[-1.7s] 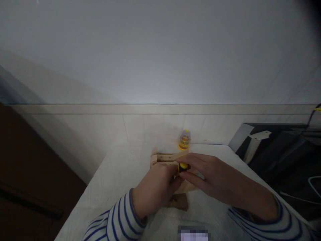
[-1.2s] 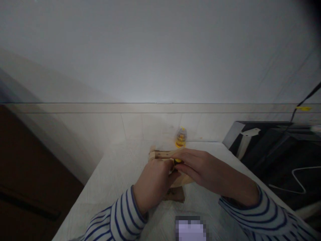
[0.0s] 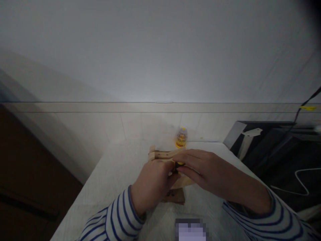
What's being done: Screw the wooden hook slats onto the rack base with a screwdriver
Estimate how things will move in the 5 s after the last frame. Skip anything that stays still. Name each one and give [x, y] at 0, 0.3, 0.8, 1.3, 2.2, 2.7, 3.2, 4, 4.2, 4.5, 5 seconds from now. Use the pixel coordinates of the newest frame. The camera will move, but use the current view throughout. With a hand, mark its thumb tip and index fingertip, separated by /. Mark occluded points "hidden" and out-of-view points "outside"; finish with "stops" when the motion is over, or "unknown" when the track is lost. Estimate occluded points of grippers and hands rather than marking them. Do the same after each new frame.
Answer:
right hand: [180, 168]/[173, 165] [179, 169]/[173, 166] [179, 169]/[171, 163] [176, 169]/[170, 165] [175, 169]/[170, 165] [175, 169]/[171, 166] [176, 168]/[169, 161] [179, 165]/[173, 162] [179, 165]/[170, 156] [180, 166]/[169, 162] [179, 166]/[168, 160]

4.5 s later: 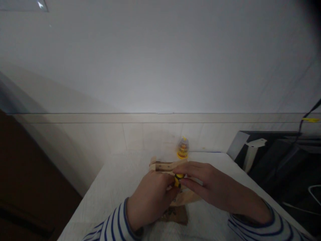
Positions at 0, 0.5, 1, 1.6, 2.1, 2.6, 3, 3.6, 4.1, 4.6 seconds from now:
right hand: [181, 182]/[170, 177] [180, 181]/[169, 175] [179, 182]/[172, 179] [179, 181]/[169, 175] [181, 182]/[170, 176] [180, 183]/[175, 182] [179, 183]/[174, 179] [182, 183]/[173, 184] [179, 183]/[174, 183] [179, 183]/[173, 179]

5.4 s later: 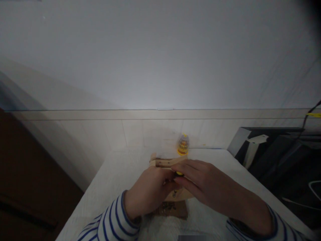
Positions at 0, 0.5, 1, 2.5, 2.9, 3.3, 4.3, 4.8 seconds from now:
right hand: [178, 180]/[173, 177] [175, 180]/[170, 175] [177, 182]/[168, 171] [178, 181]/[173, 176] [179, 182]/[170, 171] [180, 181]/[171, 178] [177, 183]/[174, 178] [180, 182]/[169, 172]

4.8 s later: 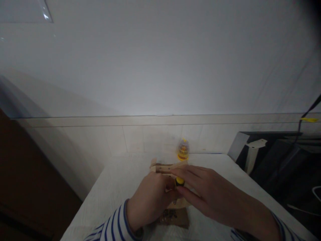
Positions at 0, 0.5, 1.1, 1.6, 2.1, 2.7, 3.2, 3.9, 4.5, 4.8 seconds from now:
left hand: [177, 191]/[177, 196] [180, 193]/[181, 197] [183, 194]/[186, 194] [180, 194]/[182, 196] [179, 193]/[181, 197] stops
right hand: [180, 189]/[169, 178] [180, 187]/[172, 184] stops

